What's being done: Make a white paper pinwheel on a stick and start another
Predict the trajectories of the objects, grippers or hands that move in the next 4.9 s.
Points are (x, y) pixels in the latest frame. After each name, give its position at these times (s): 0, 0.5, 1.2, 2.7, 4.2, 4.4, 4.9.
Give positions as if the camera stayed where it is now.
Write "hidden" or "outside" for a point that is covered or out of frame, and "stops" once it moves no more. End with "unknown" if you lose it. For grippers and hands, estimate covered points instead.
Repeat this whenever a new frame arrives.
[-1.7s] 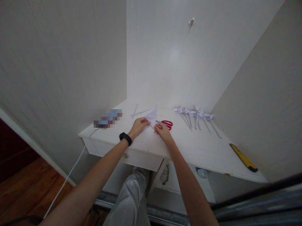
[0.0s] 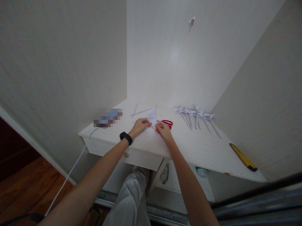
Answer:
partly rolled white paper sheet: (152, 117) (155, 120) (157, 119) (161, 120) stops

